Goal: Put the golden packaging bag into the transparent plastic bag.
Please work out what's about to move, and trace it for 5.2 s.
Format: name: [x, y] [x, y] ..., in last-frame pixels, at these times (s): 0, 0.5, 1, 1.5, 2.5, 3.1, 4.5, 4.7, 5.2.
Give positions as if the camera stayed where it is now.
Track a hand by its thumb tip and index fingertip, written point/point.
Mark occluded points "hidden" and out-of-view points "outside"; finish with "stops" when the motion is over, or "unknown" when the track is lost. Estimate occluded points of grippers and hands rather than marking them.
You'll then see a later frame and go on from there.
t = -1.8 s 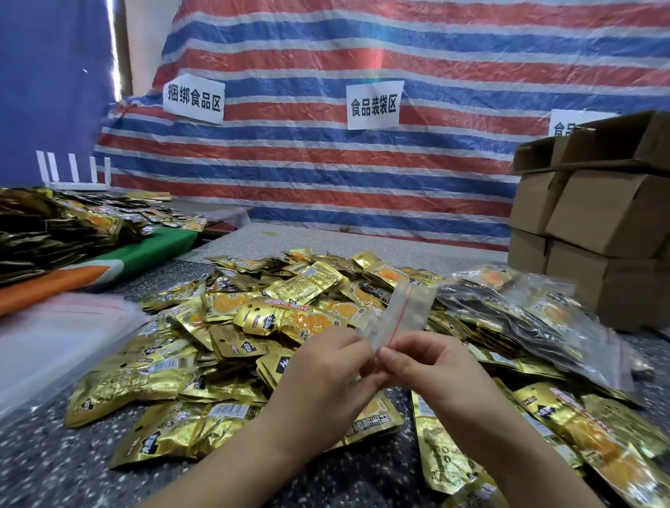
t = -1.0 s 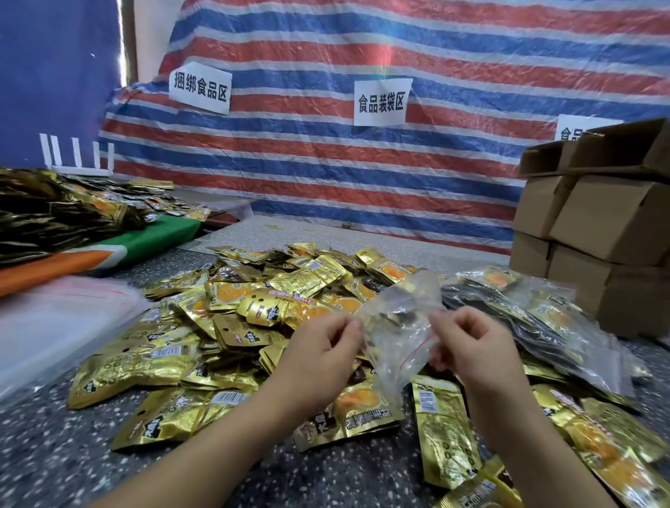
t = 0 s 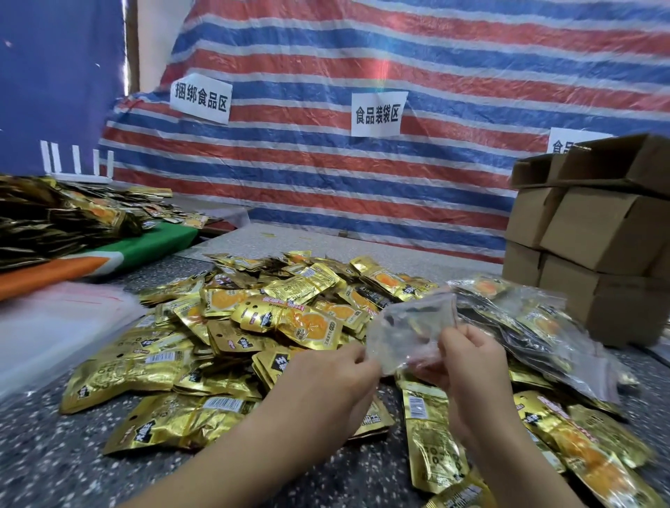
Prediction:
transparent zip bag with red line: [410, 330] [395, 306] [394, 348] [390, 363] [386, 361] [396, 371] [372, 397] [366, 385] [357, 381]
bundle of golden snack packets: hidden hidden hidden hidden [397, 235] [428, 245] [388, 325] [392, 309] [380, 331]
left hand: [378, 386]/[365, 389] [366, 260]/[348, 282] [350, 268]/[330, 281] [343, 306]/[333, 324] [336, 305]/[328, 324] [351, 320]/[329, 331] [344, 310]/[340, 317] [331, 284]/[334, 273] [334, 284]/[352, 306]
right hand: [431, 338]/[429, 343] [454, 272]/[441, 280] [404, 276]/[405, 291] [389, 279]/[405, 280] [401, 242]/[388, 242] [445, 240]/[421, 253] [392, 322]/[365, 283] [394, 305]/[372, 264] [377, 327]/[357, 293]

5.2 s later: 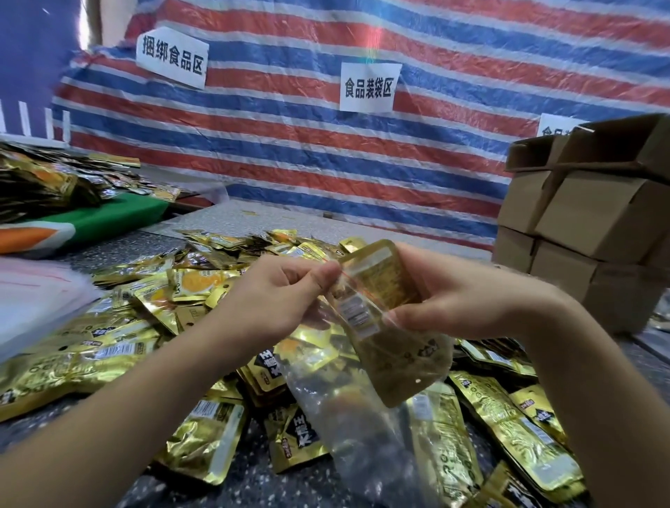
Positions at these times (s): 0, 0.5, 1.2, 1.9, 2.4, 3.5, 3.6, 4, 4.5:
transparent zip bag with red line: [361, 382] [356, 372] [368, 320] [358, 332] [335, 349] [326, 345] [328, 346] [341, 352] [337, 355]
bundle of golden snack packets: [387, 322] [370, 332] [356, 352] [353, 403] [337, 424] [330, 416] [330, 417] [334, 420] [334, 423]
bundle of golden snack packets with orange picture: [237, 292] [237, 292] [237, 292] [237, 292] [237, 292] [308, 289] [321, 258] [453, 184] [431, 170]
left hand: [335, 265]/[356, 291] [327, 255]/[339, 289] [319, 204]/[343, 231] [341, 214]/[354, 230] [293, 235]/[310, 246] [284, 226]/[296, 244] [287, 227]/[298, 246] [308, 239]/[321, 250] [305, 239]/[313, 250]
right hand: [385, 317]/[360, 277] [358, 309]/[353, 286] [402, 259]/[395, 249] [402, 239]/[398, 234] [396, 267]/[393, 280] [316, 287]/[315, 292] [325, 265]/[323, 267] [474, 183]/[447, 180] [440, 168]/[422, 158]

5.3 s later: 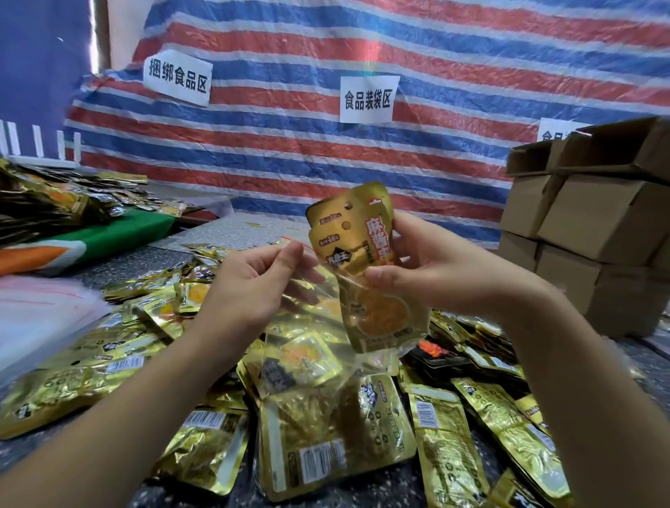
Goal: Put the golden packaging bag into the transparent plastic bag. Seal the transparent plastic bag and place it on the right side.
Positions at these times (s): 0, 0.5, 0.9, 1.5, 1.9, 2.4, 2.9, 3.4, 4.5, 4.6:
transparent zip bag with red line: [335, 372] [336, 374] [340, 378] [337, 373] [348, 356] [338, 382] [342, 389] [337, 390] [337, 399] [337, 399]
bundle of golden snack packets: [335, 433] [335, 436] [338, 438] [338, 437] [342, 426] [338, 450] [341, 461] [339, 459] [340, 469] [339, 468]
bundle of golden snack packets with orange picture: [366, 267] [365, 286] [363, 317] [340, 328] [354, 343] [334, 365] [341, 374] [331, 374] [334, 380] [335, 378]
left hand: [298, 241]/[319, 266] [301, 242]/[326, 266] [314, 250]/[337, 274] [295, 243]/[317, 273] [314, 257]/[327, 270] [306, 269]/[317, 273] [292, 267]/[306, 273] [288, 269]/[305, 290] [292, 276]/[300, 287] [292, 277]/[300, 288]
right hand: [364, 272]/[352, 234] [367, 276]/[354, 254] [353, 308]/[351, 298] [350, 289]/[333, 280] [372, 245]/[376, 252] [365, 272]/[368, 274] [373, 281]/[379, 285] [337, 269]/[336, 254] [292, 282]/[302, 291] [293, 282]/[302, 291]

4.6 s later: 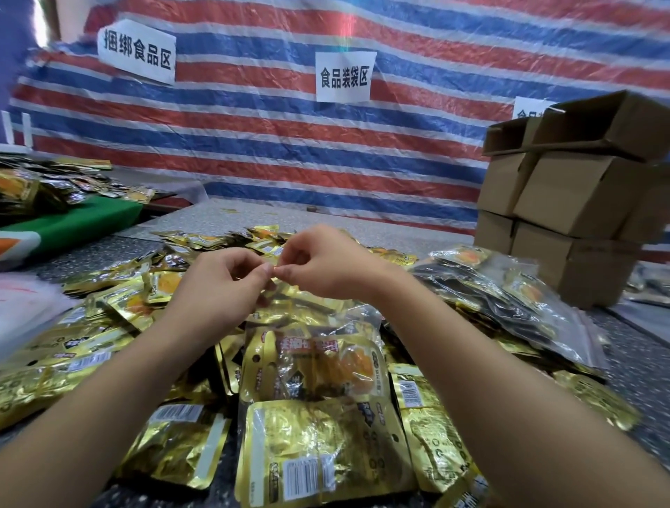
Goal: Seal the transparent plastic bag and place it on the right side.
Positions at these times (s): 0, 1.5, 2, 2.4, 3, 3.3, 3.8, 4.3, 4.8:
transparent zip bag with red line: [319, 382] [319, 386] [322, 387] [321, 386] [312, 380] [317, 379] [318, 376] [320, 360] [499, 234]
bundle of golden snack packets: [323, 450] [323, 454] [326, 455] [326, 455] [316, 453] [318, 452] [319, 451] [321, 424] [459, 216]
bundle of golden snack packets with orange picture: [315, 362] [315, 365] [318, 365] [316, 365] [306, 358] [309, 359] [309, 359] [310, 335] [501, 234]
left hand: [268, 261]/[277, 272] [271, 260]/[280, 268] [271, 258]/[281, 269] [277, 256]/[284, 270] [262, 240]/[272, 258] [265, 241]/[275, 261] [259, 245]/[274, 259] [224, 216]/[253, 236] [222, 229]/[246, 240]
right hand: [269, 266]/[279, 275] [273, 264]/[281, 275] [270, 260]/[280, 271] [281, 266]/[286, 275] [339, 267]/[352, 277] [378, 274]/[387, 284] [388, 266]/[380, 277] [349, 332]/[342, 326] [498, 233]/[491, 229]

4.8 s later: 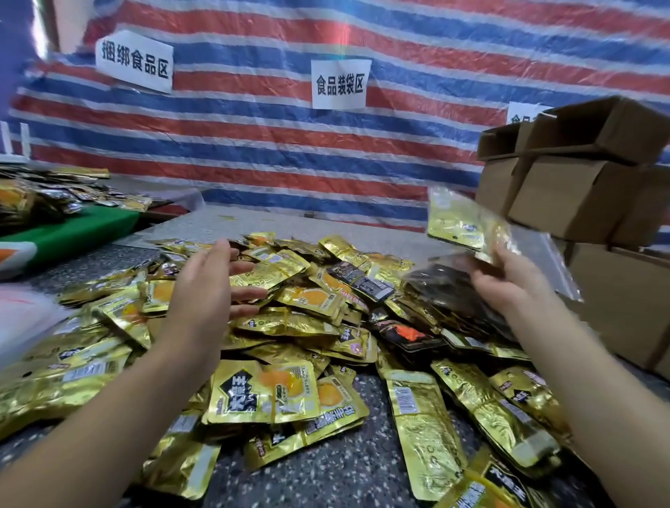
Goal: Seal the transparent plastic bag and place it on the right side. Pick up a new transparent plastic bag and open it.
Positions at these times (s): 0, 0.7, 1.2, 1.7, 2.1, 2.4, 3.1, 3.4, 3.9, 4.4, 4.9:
transparent zip bag with red line: [492, 239] [482, 266] [489, 269] [495, 264] [489, 267] stops
bundle of golden snack packets: [452, 222] [440, 257] [426, 263] [425, 259] [432, 259] [439, 259] stops
bundle of golden snack packets with orange picture: [494, 239] [485, 260] [481, 261] [483, 262] stops
left hand: [216, 238]/[240, 248] [265, 265]/[273, 267] [273, 273]/[281, 277] [285, 285]/[293, 290] [303, 308]/[302, 320] [308, 324]/[309, 318] [89, 273]/[68, 283] [16, 327]/outside [7, 344]/outside [47, 312]/outside [41, 268]/[26, 294]
right hand: [491, 238]/[484, 234] [473, 264]/[457, 266] [439, 266]/[438, 251] [435, 252]/[443, 241] [399, 251]/[410, 291] [360, 302]/[373, 333] [346, 353]/[383, 391] stops

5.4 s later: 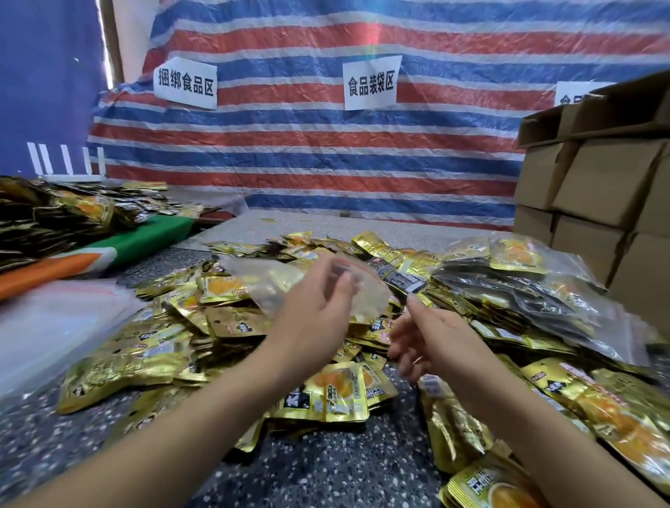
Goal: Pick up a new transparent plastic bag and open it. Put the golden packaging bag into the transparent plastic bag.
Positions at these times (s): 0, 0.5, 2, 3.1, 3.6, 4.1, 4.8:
transparent zip bag with red line: [298, 285] [343, 314] [380, 320] [390, 300] [399, 286] [381, 275] [413, 291]
left hand: [353, 273]/[363, 280] [401, 355]/[413, 349] [386, 343]/[373, 344] [385, 359]/[377, 367] [342, 317]/[354, 331] [346, 328]/[363, 311] [380, 345]/[378, 338]
right hand: [404, 294]/[388, 339] [408, 303]/[392, 329] [373, 327]/[366, 340] [368, 344]/[363, 356] [427, 317]/[432, 327] [419, 322]/[431, 317] [433, 293]/[437, 293]

